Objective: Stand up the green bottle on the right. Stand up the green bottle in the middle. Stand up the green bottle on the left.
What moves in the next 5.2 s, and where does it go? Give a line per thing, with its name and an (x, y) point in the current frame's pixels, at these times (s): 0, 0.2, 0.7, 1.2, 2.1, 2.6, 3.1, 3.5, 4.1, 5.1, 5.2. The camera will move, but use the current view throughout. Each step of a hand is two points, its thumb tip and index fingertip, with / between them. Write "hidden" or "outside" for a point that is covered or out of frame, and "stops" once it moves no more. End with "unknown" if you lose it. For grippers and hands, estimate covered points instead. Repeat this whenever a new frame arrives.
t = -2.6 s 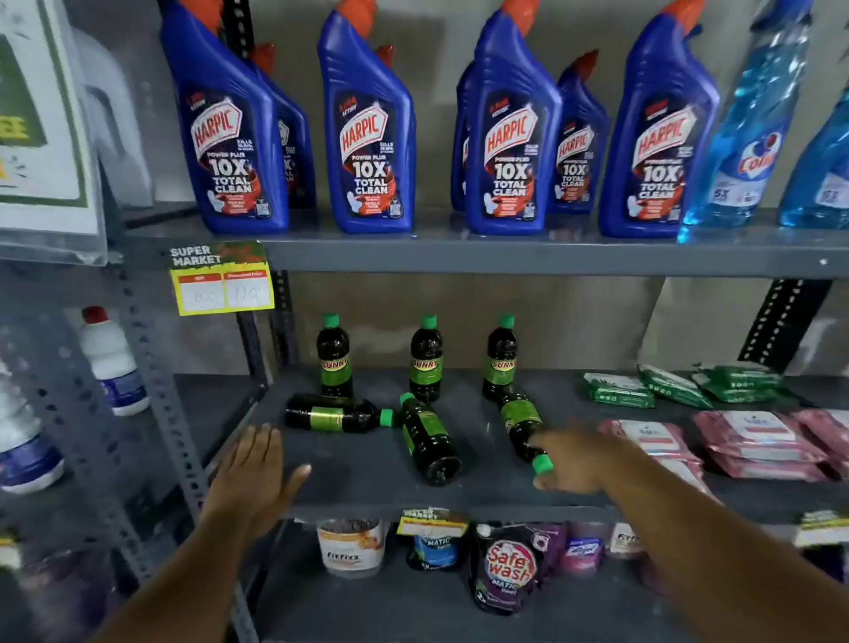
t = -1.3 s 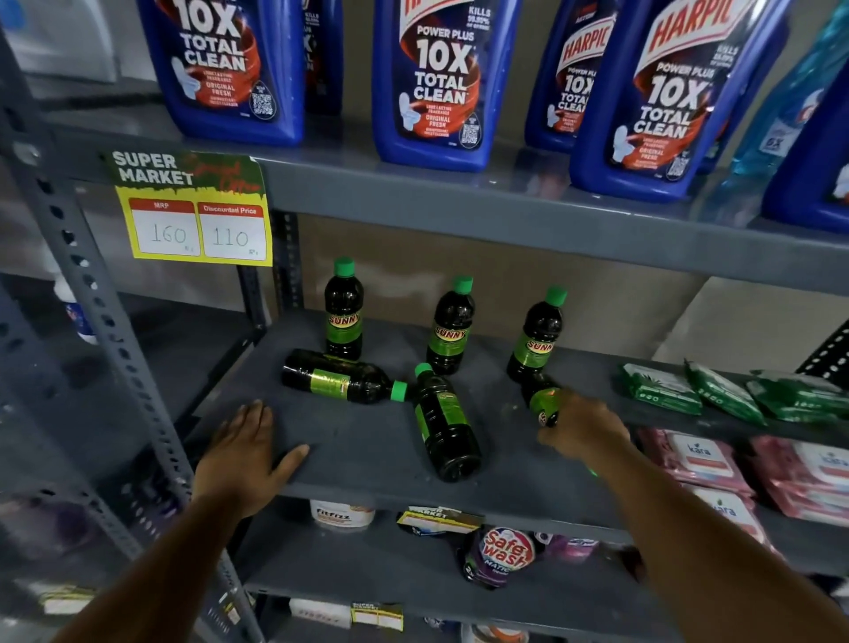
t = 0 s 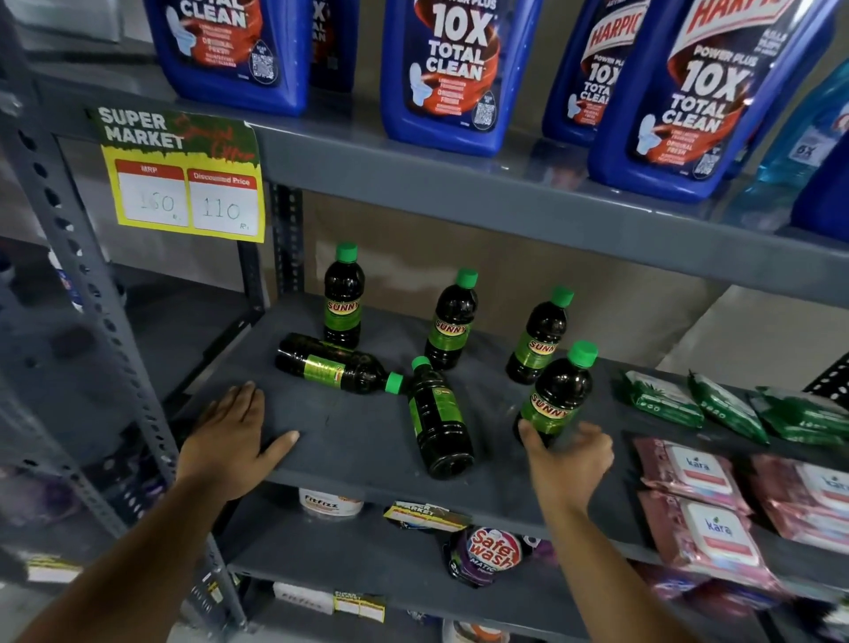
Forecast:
dark bottle with green cap and label: (438, 419) (438, 419) (438, 419) (438, 419) (438, 419) (453, 379) (456, 383) (457, 378) (457, 378) (450, 374) (450, 374)
left hand: (290, 433)/(252, 390) (291, 433)/(253, 389) (292, 432)/(254, 390) (291, 431)/(253, 390) (291, 431)/(253, 391) (291, 428)/(254, 390) (292, 431)/(255, 388) (292, 431)/(256, 388) (293, 430)/(255, 388) (269, 418)/(256, 381) (268, 418)/(257, 381)
right hand: (521, 429)/(567, 434) (516, 414)/(560, 411) (518, 435)/(555, 419) (516, 444)/(555, 423) (433, 434)/(474, 398) (422, 417)/(470, 387) (435, 422)/(465, 378) (431, 410)/(471, 380) (424, 415)/(466, 388) (374, 396)/(371, 350) (366, 398)/(364, 352)

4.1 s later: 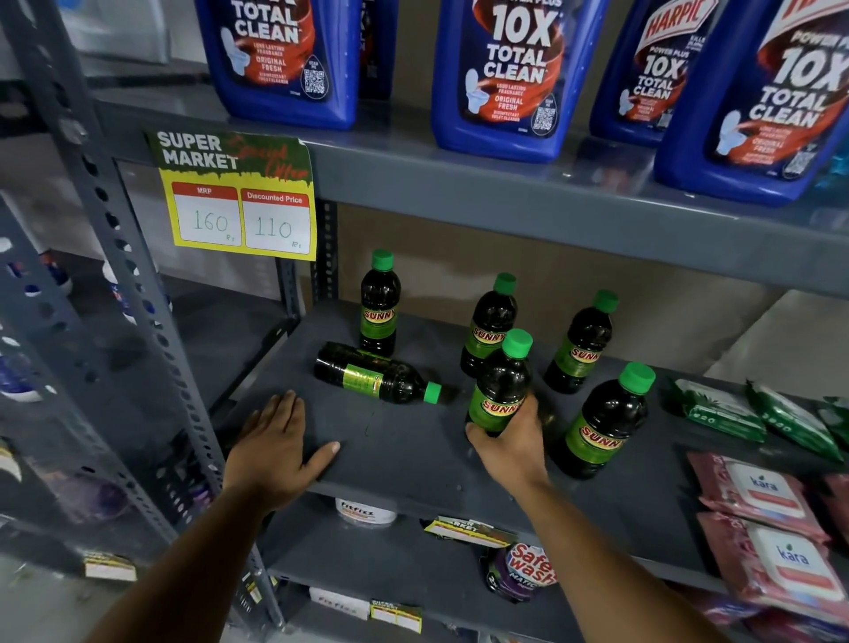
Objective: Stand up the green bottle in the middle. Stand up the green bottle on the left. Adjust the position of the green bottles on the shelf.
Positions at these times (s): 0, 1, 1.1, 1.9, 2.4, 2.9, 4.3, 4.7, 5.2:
dark bottle with green cap and label: (604, 423) (604, 423) (604, 423) (604, 423) (604, 423) (604, 423) (608, 460) stops
dark bottle with green cap and label: (373, 375) (370, 377) (365, 376) (338, 344) (350, 350) stops
left hand: (334, 441)/(295, 397) (309, 429)/(296, 391) (309, 429)/(296, 391) (314, 428)/(297, 388) stops
right hand: (465, 427)/(507, 399) (412, 406)/(408, 358) (404, 408)/(402, 361) (338, 339)/(341, 277) (317, 361)/(353, 316) (336, 379)/(375, 332) (550, 482)/(606, 458) (457, 485)/(517, 434) (462, 447)/(497, 410)

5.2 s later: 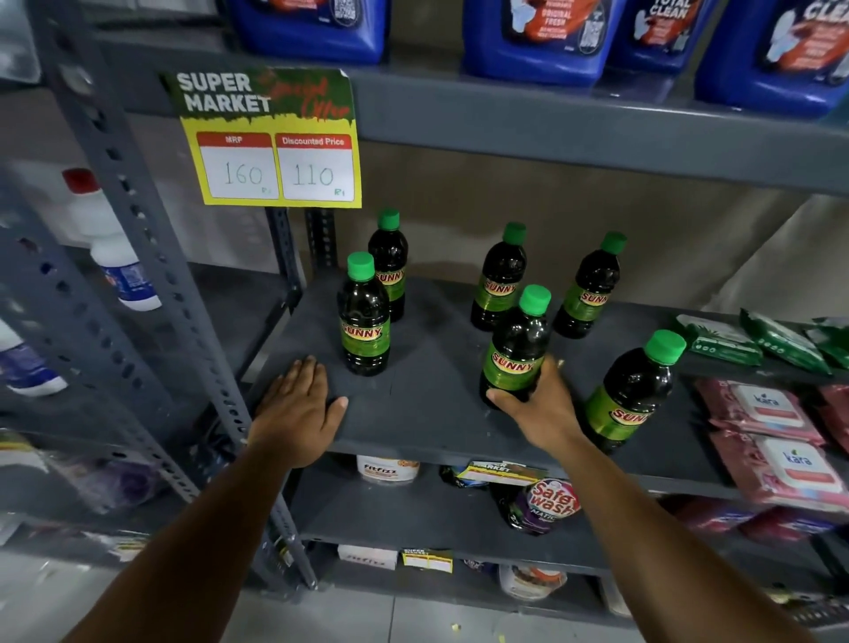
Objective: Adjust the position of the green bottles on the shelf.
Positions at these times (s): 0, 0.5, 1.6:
dark bottle with green cap and label: (517, 347) (515, 374) (515, 374)
dark bottle with green cap and label: (363, 316) (363, 316) (368, 356)
right hand: (487, 396)/(517, 358) (480, 430)/(540, 386) (359, 395)/(378, 339)

